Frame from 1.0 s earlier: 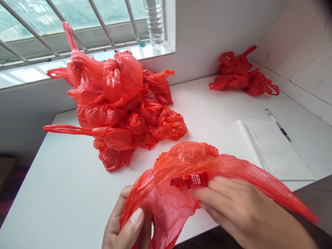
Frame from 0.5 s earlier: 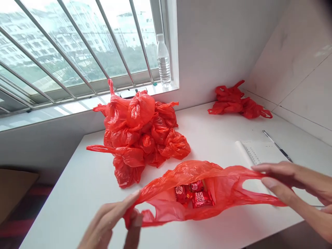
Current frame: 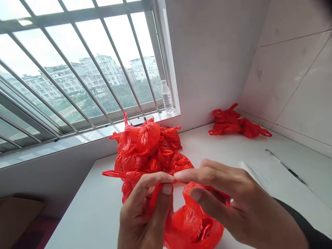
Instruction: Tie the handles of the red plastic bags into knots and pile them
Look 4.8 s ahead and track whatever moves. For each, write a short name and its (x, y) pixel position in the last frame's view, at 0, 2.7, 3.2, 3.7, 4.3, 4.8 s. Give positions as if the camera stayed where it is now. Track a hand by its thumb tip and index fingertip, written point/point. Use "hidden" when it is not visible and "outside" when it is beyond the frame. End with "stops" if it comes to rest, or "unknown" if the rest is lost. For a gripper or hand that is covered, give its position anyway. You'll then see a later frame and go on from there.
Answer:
red plastic bag with snack packets: (193, 221) (191, 168) (187, 172) (191, 178) (187, 175) (187, 177)
right hand: (193, 191)/(175, 181) (187, 161)/(189, 167) (185, 170)/(175, 168) (189, 162)/(185, 162) (185, 159)/(181, 161) (183, 164)/(179, 167)

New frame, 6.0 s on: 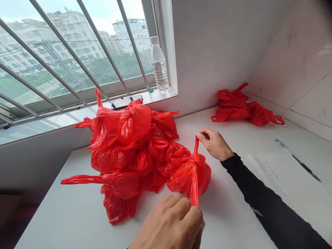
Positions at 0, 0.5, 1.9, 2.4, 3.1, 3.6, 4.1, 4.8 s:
red plastic bag with snack packets: (191, 176) (200, 208) (191, 176) (195, 182) (198, 182) (194, 185) (179, 195) (89, 208)
left hand: (196, 223)/outside (181, 183)/(177, 210) (155, 175)/(156, 210) (151, 175)/(151, 210) (166, 178)/(156, 212) (156, 183)/(146, 214) (130, 191)/(134, 204) (105, 189)/(105, 183)
right hand: (198, 133)/(199, 137) (213, 180)/(196, 164) (211, 125)/(208, 132) (213, 120)/(217, 136) (212, 126)/(226, 137) (215, 127)/(228, 139) (206, 141)/(209, 150) (209, 222)/(182, 188)

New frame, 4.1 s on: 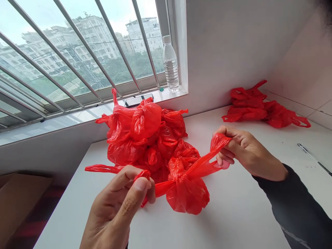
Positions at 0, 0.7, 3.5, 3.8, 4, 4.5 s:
red plastic bag with snack packets: (187, 190) (106, 193) stops
red plastic bag: (245, 114) (245, 114) (233, 114) (229, 129) (220, 136) (196, 165)
left hand: (144, 180)/(147, 192) (121, 177)/(121, 171) unknown
right hand: (216, 140)/(219, 149) (216, 215)/(191, 182) (244, 108)/(241, 109) (242, 108)/(243, 106) (241, 115)/(237, 115) (217, 144)/(213, 148)

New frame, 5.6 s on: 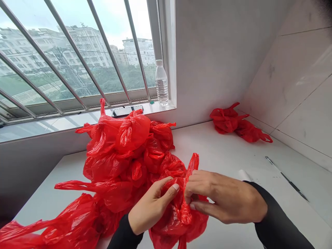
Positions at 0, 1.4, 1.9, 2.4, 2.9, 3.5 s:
red plastic bag: (179, 220) (177, 197) (184, 193) (187, 198) (184, 197) (185, 192)
left hand: (177, 184)/(174, 179) (172, 188)/(172, 196) (175, 196)/(177, 188) (175, 198)/(179, 185) (170, 189)/(173, 185) (173, 183)/(174, 180)
right hand: (195, 207)/(193, 209) (184, 190)/(187, 186) (189, 179)/(194, 183) (190, 190)/(186, 187) (195, 182)/(192, 186) (189, 179)/(185, 174)

